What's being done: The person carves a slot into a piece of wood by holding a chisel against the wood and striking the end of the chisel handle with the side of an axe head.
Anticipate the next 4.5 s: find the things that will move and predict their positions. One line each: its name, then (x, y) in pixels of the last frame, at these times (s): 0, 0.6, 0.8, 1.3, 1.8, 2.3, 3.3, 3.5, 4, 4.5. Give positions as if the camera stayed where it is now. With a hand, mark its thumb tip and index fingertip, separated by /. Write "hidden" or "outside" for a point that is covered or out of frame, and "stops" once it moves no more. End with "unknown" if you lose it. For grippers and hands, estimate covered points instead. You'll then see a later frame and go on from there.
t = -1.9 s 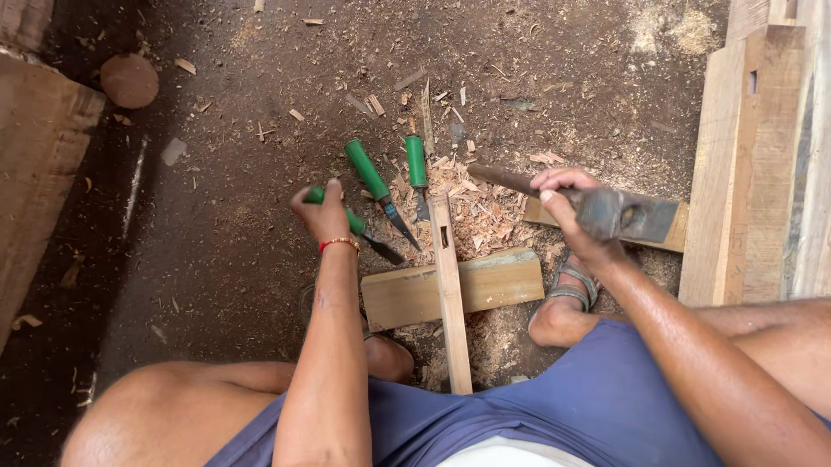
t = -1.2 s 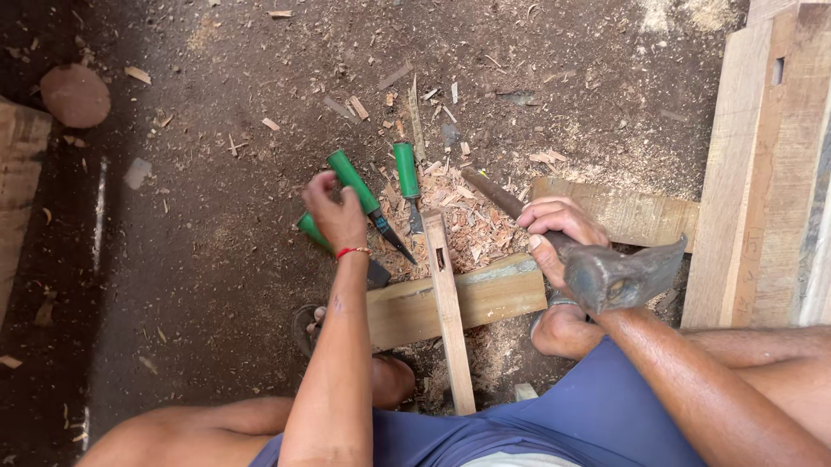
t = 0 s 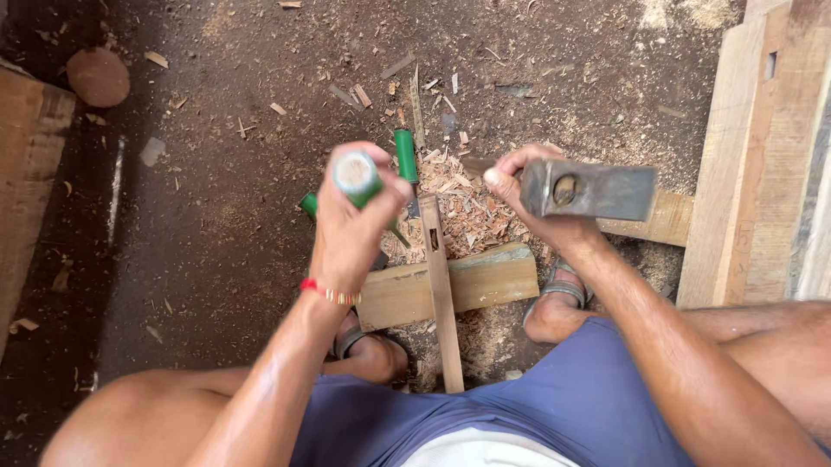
axe (adze) with steel head and dark handle: (571, 189) (705, 262) (697, 270) (575, 266) (574, 316) (699, 234) (621, 230) (567, 295) (497, 287) (489, 294)
narrow-blade chisel with green handle: (367, 191) (401, 239) (411, 246) (459, 266) (464, 254) (402, 233) (418, 249) (436, 265) (426, 270) hidden
left hand: (399, 200)/(383, 178) (444, 246)/(425, 237) (451, 252)/(434, 245) (478, 288)/(496, 247) (492, 277)/(486, 251) (459, 228)/(430, 226) (448, 260)/(435, 245) (468, 268)/(452, 254) (478, 272)/(466, 250) (486, 272)/(480, 249)
right hand: (489, 177)/(501, 180) (562, 241)/(586, 240) (543, 252)/(570, 255) (518, 289)/(539, 238) (525, 342)/(530, 285) (569, 254)/(593, 235) (517, 250)/(531, 220) (493, 271)/(496, 239) (464, 266)/(472, 253) (493, 257)/(490, 270)

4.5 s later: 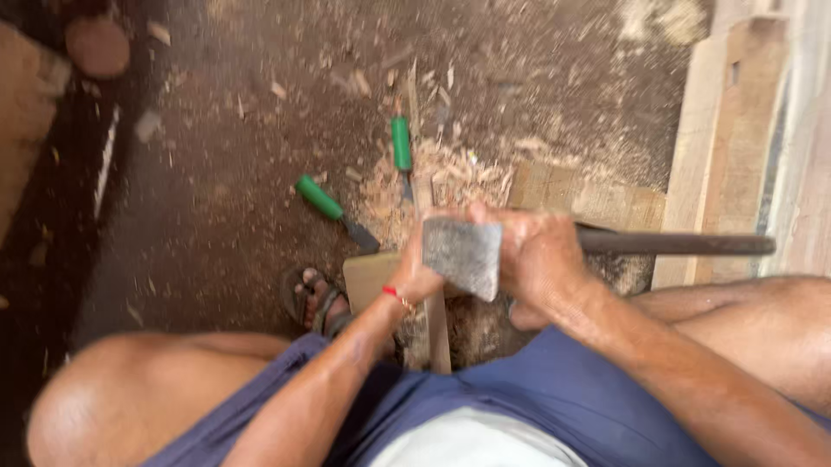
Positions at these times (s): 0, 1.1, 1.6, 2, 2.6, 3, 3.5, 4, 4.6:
axe (adze) with steel head and dark handle: (478, 252) (647, 189) (518, 241) (507, 232) (655, 221) (738, 168) (663, 208) (543, 239) (529, 229)
narrow-blade chisel with green handle: hidden (409, 192) (444, 230) (441, 223) (442, 160) (405, 183) (442, 207) (445, 196) (439, 181)
left hand: (473, 246)/(468, 224) (451, 194)/(430, 193) (477, 248)/(471, 229) (486, 244)/(476, 226) (461, 196)/(459, 149) (436, 205)/(420, 174) (458, 229)/(462, 214) (485, 229)/(480, 201) (472, 196)/(460, 176)
right hand: (483, 215)/(479, 231) (544, 204)/(566, 194) (517, 261)/(522, 235) (509, 253)/(514, 232) (563, 209)/(583, 200) (602, 196)/(631, 194) (557, 218)/(575, 194) (509, 224)/(512, 210) (494, 221)/(518, 212)

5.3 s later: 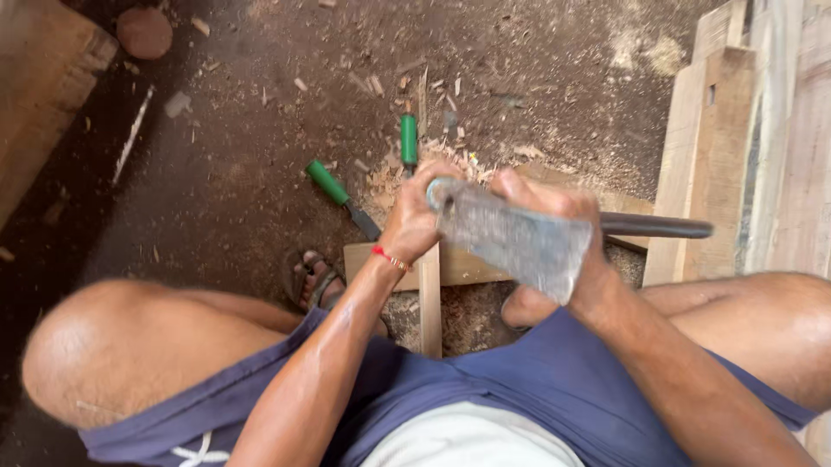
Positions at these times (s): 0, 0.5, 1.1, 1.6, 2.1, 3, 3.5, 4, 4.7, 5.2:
axe (adze) with steel head and dark handle: (517, 239) (594, 210) (559, 164) (550, 170) (590, 188) (510, 225) (530, 206) (534, 233) (534, 219) (556, 193)
narrow-blade chisel with green handle: (438, 193) (374, 133) (377, 104) (398, 156) (421, 185) (428, 195) (441, 183) (436, 169) (429, 148) (344, 182)
left hand: (470, 213)/(458, 193) (400, 142)/(379, 123) (379, 136)/(349, 115) (412, 183)/(401, 154) (444, 206)/(442, 184) (463, 196)/(454, 185) (481, 202)/(481, 169) (479, 211)/(472, 184) (456, 156)/(437, 146) (309, 147)/(290, 156)
right hand: (478, 243)/(503, 203) (506, 200)/(530, 181) (498, 157)/(506, 163) (480, 166)/(494, 175) (506, 194)/(519, 172) (489, 213)/(497, 189) (500, 199)/(523, 184) (508, 229)/(515, 198) (486, 194)/(501, 182) (496, 170)/(504, 168)

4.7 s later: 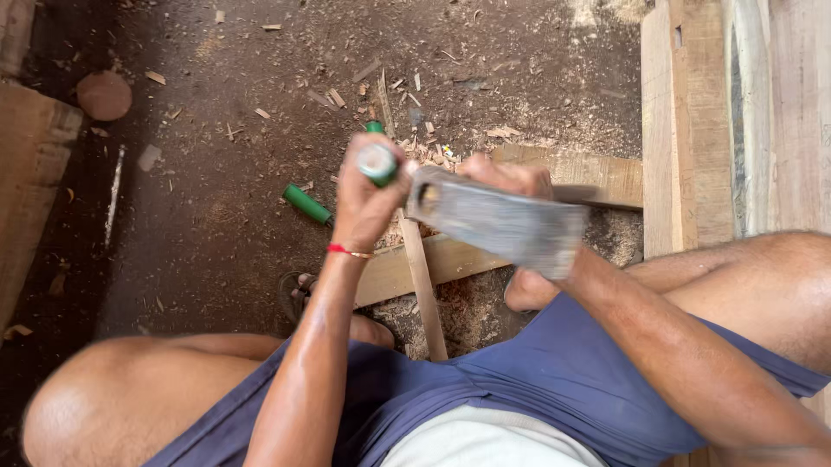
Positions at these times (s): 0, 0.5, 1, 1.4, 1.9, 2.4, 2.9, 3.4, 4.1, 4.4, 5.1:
axe (adze) with steel head and dark handle: (500, 221) (530, 182) (544, 176) (529, 168) (556, 127) (609, 153) (575, 165) (575, 160) (504, 193) (486, 201) (490, 181)
wide-blade chisel with green handle: (318, 213) (318, 213) (330, 222) (335, 191) (389, 168) (400, 184) (407, 198) (408, 207) (408, 207) (406, 210) (403, 201)
narrow-blade chisel with green handle: (379, 167) (323, 198) (324, 183) stops
left hand: (414, 166)/(395, 158) (287, 171)/(270, 183) (315, 216)/(278, 214) (309, 182)/(289, 160) (377, 163)/(362, 132) (425, 188)/(418, 167) (424, 218)/(429, 187) (420, 230)/(429, 200) (418, 229)/(446, 187) (416, 229)/(435, 189) (436, 224)/(431, 189)
right hand: (446, 202)/(460, 188) (465, 168)/(473, 165) (486, 162)/(489, 153) (470, 156)/(471, 155) (455, 155)/(465, 152) (491, 170)/(508, 157) (468, 189)/(490, 180) (470, 189)/(491, 176) (457, 209)/(454, 192) (458, 207)/(450, 197) (463, 192)/(457, 180)

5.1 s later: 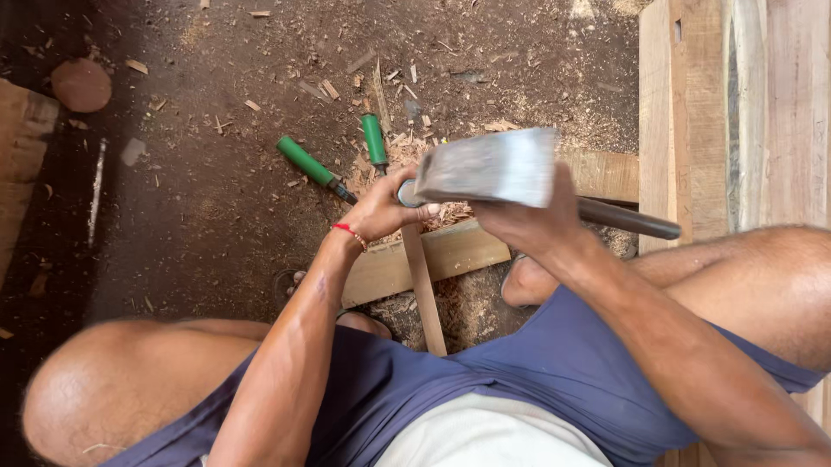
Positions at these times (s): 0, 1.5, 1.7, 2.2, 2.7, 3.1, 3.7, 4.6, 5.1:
axe (adze) with steel head and dark handle: (496, 173) (457, 194) (476, 187) (542, 128) (514, 165) (453, 198) (448, 198) (578, 88) (579, 105)
wide-blade chisel with green handle: (408, 195) (408, 204) (411, 197) (383, 174) (403, 191) (400, 202) (380, 185) (339, 153) (388, 207)
left hand: (439, 218)/(433, 184) (436, 221)/(437, 197) (439, 215)/(435, 173) (416, 185)/(395, 162) (427, 204)/(421, 188) (445, 213)/(433, 188) (444, 221)/(439, 185) (380, 143)/(350, 133) (406, 222)/(403, 201)
right hand: (469, 184)/(463, 172) (456, 210)/(453, 179) (452, 198)/(451, 166) (467, 181)/(478, 141) (466, 189)/(465, 166) (462, 212)/(462, 200) (451, 208)/(452, 202) (477, 138)/(495, 104) (483, 156)/(502, 127)

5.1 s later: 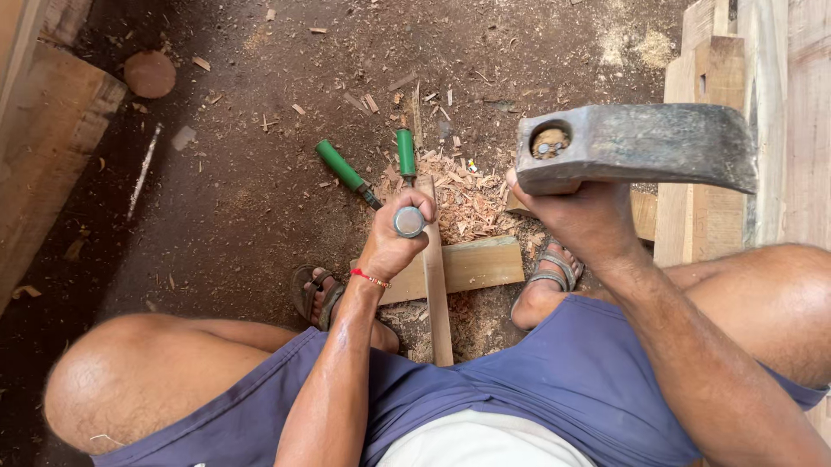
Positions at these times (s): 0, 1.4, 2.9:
axe (adze) with steel head and dark handle: (610, 147) (467, 229) (488, 208)
wide-blade chisel with green handle: (410, 222) (423, 211) (367, 255)
left hand: (426, 239)/(426, 218) (455, 222)/(447, 212) (358, 224)/(333, 223)
right hand: (511, 184)/(532, 158) (470, 227)/(479, 216) (524, 221)/(504, 215)

